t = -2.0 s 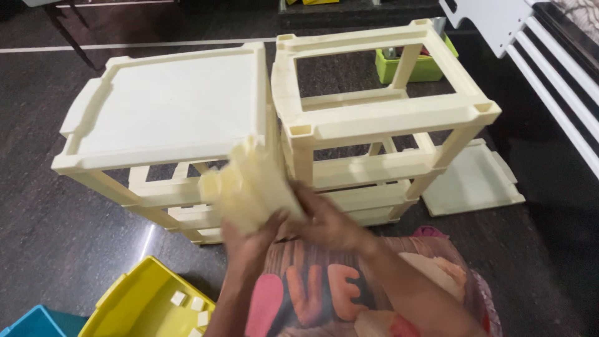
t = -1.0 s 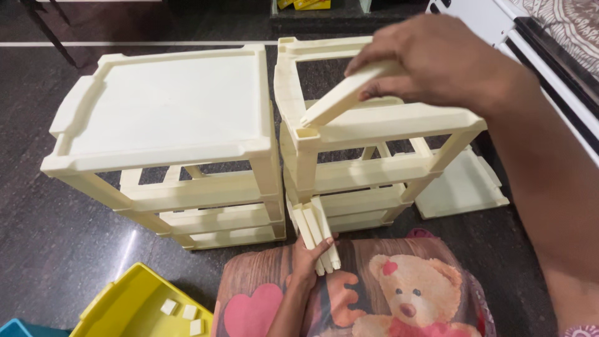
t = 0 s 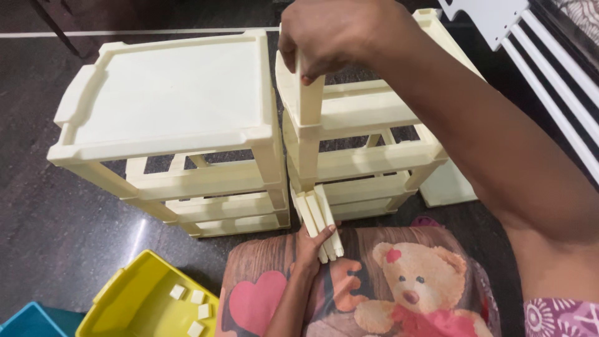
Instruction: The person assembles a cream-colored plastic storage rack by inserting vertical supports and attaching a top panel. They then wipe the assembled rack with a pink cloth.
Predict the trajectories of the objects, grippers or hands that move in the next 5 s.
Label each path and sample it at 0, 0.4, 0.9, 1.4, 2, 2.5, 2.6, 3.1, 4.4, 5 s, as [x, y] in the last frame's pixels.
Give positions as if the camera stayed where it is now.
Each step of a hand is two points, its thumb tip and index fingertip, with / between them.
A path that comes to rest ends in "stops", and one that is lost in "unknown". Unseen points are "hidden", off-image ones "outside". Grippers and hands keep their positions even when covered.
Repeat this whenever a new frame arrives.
cream plastic support post: [310, 86] [329, 76] stops
cream plastic support post: hidden [360, 161] [417, 190] [567, 66] [532, 62] [549, 59] stops
cream plastic support post: hidden hidden hidden hidden hidden [333, 229] [337, 231] [407, 25] [296, 3] [296, 1]
cream plastic support post: [318, 223] [315, 228] [314, 235] [314, 236] [313, 235] [313, 237] [316, 238] [318, 242] [335, 246] [329, 239]
left hand: [333, 230]/[329, 219] [332, 234]/[330, 222] [339, 241]/[339, 226] [340, 239]/[339, 225] [341, 240]/[340, 225] [339, 244]/[340, 229] [341, 248]/[342, 236] [340, 238]/[340, 229] [344, 236]/[346, 230] [342, 235]/[340, 225]
right hand: [308, 85]/[294, 67] [340, 153]/[348, 147] [406, 205]/[412, 184] [548, 66]/[578, 52] [506, 65]/[544, 53] [386, 202]/[392, 190] [351, 228]/[351, 210] [403, 28]/[414, 14] outside [321, 14]/outside

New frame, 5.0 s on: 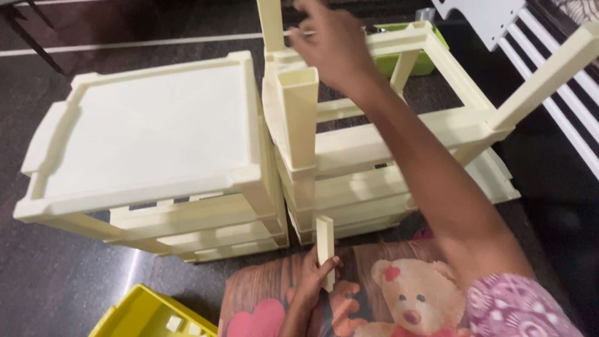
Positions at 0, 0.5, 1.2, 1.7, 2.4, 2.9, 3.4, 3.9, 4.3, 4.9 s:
cream plastic support post: [326, 253] [379, 236] outside [420, 4] [419, 13] [422, 14] [427, 15] [433, 16] stops
cream plastic top panel: [490, 178] [490, 178] [490, 178] [490, 178] [490, 178] [490, 178] [490, 178] [497, 160] [509, 162] outside
tall cream plastic rack frame: [365, 150] [365, 150] [365, 150] [365, 150] [365, 150] [355, 156] [348, 150] [339, 155] [348, 159] [390, 162]
left hand: [337, 257]/[334, 245] [381, 253]/[367, 224] [343, 241]/[340, 217] [317, 231]/[296, 218] [317, 230]/[300, 219] [313, 230]/[292, 225] [299, 227]/[278, 217] [300, 232]/[282, 225] [299, 233]/[284, 226] [322, 236]/[307, 213]
right hand: [294, 35]/[302, 12] [384, 248]/[380, 218] outside outside outside [413, 51]/[421, 38] [443, 207]/[452, 196] [446, 195]/[446, 198] [482, 184]/[479, 184] outside

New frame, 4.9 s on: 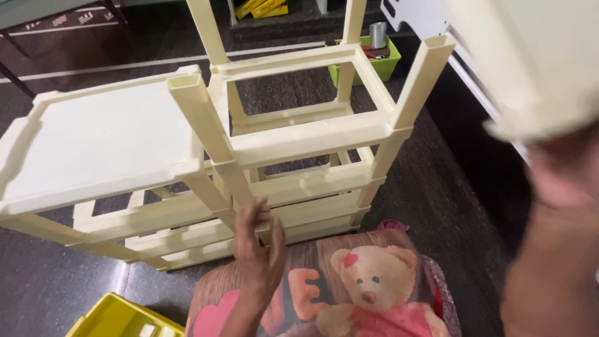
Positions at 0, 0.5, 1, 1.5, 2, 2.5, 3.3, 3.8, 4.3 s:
cream plastic top panel: [533, 61] [297, 34] [320, 2] [312, 7] [312, 14] [307, 16] [305, 24] [321, 24] [305, 32]
left hand: [274, 220]/[258, 200] [175, 82]/[168, 55] [140, 23]/[158, 23] [155, 17]/[173, 19] [176, 26]/[179, 19] [193, 60]/[182, 26] [194, 91]/[184, 55] [214, 102]/[193, 61] outside
right hand: outside/[566, 74] [259, 143]/[248, 125] [422, 19]/outside [423, 18]/[435, 1] [419, 28]/[427, 12] [420, 29]/[428, 19] [415, 68]/[421, 21] [413, 82]/[440, 32] outside

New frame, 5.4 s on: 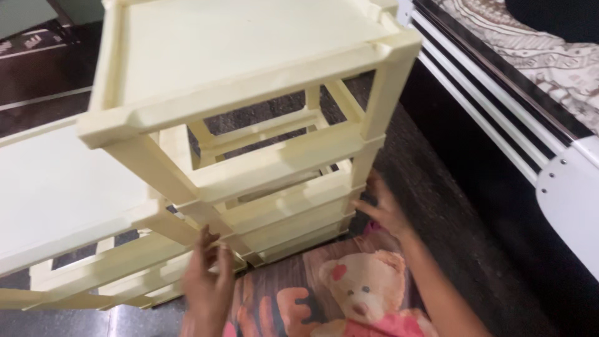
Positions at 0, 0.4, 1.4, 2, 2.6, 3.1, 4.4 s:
tall cream plastic rack frame: [276, 168] [282, 168] [340, 150] stops
short cream plastic rack with top: [80, 215] [80, 215] [54, 257] [180, 229] [244, 213] [234, 203] [217, 200]
small cream plastic foot cap: hidden hidden hidden hidden hidden outside [172, 330]
left hand: [221, 246]/[203, 227] [260, 244]/[225, 233] [209, 253]/[176, 255] [266, 264]/[238, 248] outside outside outside/[166, 328]
right hand: [355, 202]/[364, 169] [351, 189]/[359, 173] [310, 228]/[310, 218] [285, 257]/[288, 235] [295, 248]/[298, 239] [272, 213]/[277, 206] [237, 144]/[244, 139]

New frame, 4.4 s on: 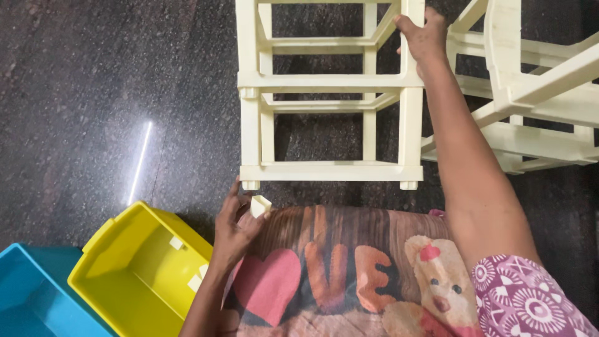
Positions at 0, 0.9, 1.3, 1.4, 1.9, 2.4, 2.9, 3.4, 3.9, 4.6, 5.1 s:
short cream plastic rack with top: [329, 84] [336, 84] [329, 78] [334, 81] [338, 83] [335, 84] [336, 84] [338, 87] [351, 83] [351, 79] [346, 84]
small cream plastic foot cap: [260, 206] [294, 147] hidden hidden hidden hidden hidden hidden [333, 161] [434, 165] [441, 165]
left hand: [266, 215]/[253, 201] [296, 157]/[284, 141] [236, 114]/[233, 122] [255, 113]/[252, 121] [263, 116]/[265, 118] [263, 117]/[267, 119] [265, 120]/[268, 123] [264, 114]/[265, 118] [322, 143]/[321, 123] [386, 162]/[381, 135] [382, 158]/[382, 133]
right hand: [396, 19]/[402, 16] [364, 124]/[365, 107] [281, 87]/[283, 65] [272, 83]/[273, 64] [273, 80]/[273, 69] [272, 84]/[273, 73] [273, 87]/[272, 78] [273, 95]/[276, 81] [344, 171]/[344, 145] [430, 175]/[439, 160] [438, 170]/[454, 159]

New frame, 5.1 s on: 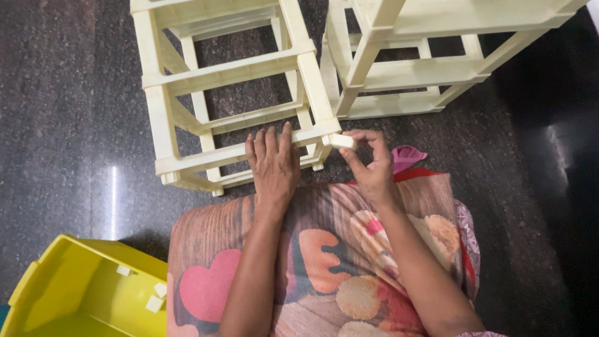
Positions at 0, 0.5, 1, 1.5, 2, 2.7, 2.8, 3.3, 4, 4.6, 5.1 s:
short cream plastic rack with top: [232, 84] [232, 89] [232, 87] [242, 111] [242, 111] [242, 111] [242, 111] [242, 111] [242, 111] [253, 106] [255, 105]
small cream plastic foot cap: [342, 141] [332, 145] [331, 145] [332, 153] stops
small cream plastic foot cap: [124, 271] [124, 271] [124, 271] [124, 271] [124, 271] [117, 279] [82, 269] [286, 183] [243, 190] [188, 187] [195, 181]
bunch of small cream foot caps: [157, 298] [157, 298] [157, 298] [157, 298] [157, 298] [111, 293] [74, 288] [138, 254] [221, 210] [196, 205] [196, 204]
left hand: [293, 148]/[285, 123] [292, 150]/[286, 124] [288, 155]/[289, 130] [109, 232]/[94, 227] [167, 276]/[134, 272] [135, 277]/[108, 274] [108, 271]/[75, 269] [287, 196]/[276, 166] [226, 200]/[219, 189] [201, 191]/[194, 168] [199, 189]/[196, 169]
right hand: [342, 148]/[352, 133] [336, 162]/[329, 152] [334, 155]/[325, 147] [332, 168]/[333, 156] [354, 168]/[347, 160] [338, 170]/[334, 164] [324, 174]/[321, 168] [290, 192]/[289, 167] [250, 204]/[246, 177] [196, 200]/[199, 170] [198, 196]/[206, 148]

